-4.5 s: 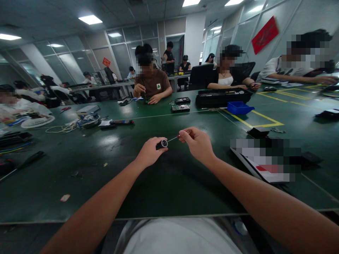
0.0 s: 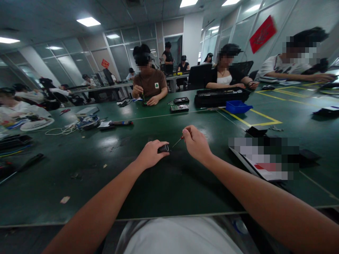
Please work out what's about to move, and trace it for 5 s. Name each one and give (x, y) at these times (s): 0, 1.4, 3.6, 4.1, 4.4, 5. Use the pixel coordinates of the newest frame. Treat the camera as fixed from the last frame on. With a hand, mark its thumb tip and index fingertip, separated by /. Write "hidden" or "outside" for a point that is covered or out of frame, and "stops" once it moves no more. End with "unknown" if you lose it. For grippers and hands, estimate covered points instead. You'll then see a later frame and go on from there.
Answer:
small black cylindrical device with silver ring: (164, 149) (145, 141) hidden hidden (39, 167) (112, 143)
left hand: (168, 153)/(169, 144) (151, 134)/(151, 136) unknown

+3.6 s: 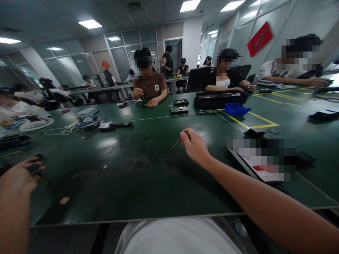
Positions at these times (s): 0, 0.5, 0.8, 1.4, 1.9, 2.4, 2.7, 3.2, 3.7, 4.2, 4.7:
small black cylindrical device with silver ring: hidden hidden (39, 168) (113, 143) (161, 143) (163, 146) stops
right hand: (182, 132)/(180, 137) (181, 132)/(180, 137) (181, 132)/(180, 137) (181, 133)/(180, 137) (181, 132)/(182, 136) (179, 134)/(179, 136) (178, 137)/(177, 138) (182, 134)/(179, 132) (187, 127)/(185, 132) (178, 133)/(181, 138) (181, 134)/(178, 134)

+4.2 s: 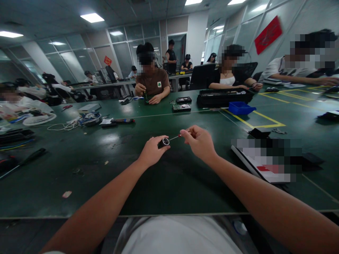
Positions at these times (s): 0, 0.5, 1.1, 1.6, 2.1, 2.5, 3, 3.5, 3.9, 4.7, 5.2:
right hand: (181, 131)/(183, 136) (184, 132)/(181, 132) (183, 130)/(182, 132) (187, 126)/(186, 131) (183, 128)/(184, 135) (184, 132)/(180, 137) (183, 130)/(181, 135) (185, 127)/(183, 131) (188, 125)/(186, 131) (185, 129)/(183, 132) (182, 131)/(181, 136)

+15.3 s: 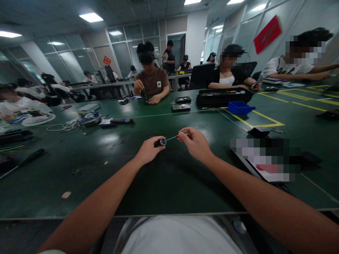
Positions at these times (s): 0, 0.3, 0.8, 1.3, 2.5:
small black cylindrical device with silver ring: (160, 143) (161, 143) (163, 145) (164, 144) (176, 155)
small thin screwdriver with red handle: (177, 136) (176, 137) (179, 139) (183, 135) (185, 129)
left hand: (164, 147)/(166, 138) (164, 147)/(166, 138) (166, 149)/(169, 141) (166, 148)/(170, 140) (180, 160)/(179, 157)
right hand: (179, 132)/(179, 134) (177, 134)/(178, 135) (181, 132)/(179, 138) (188, 126)/(186, 132) (190, 124)/(189, 126)

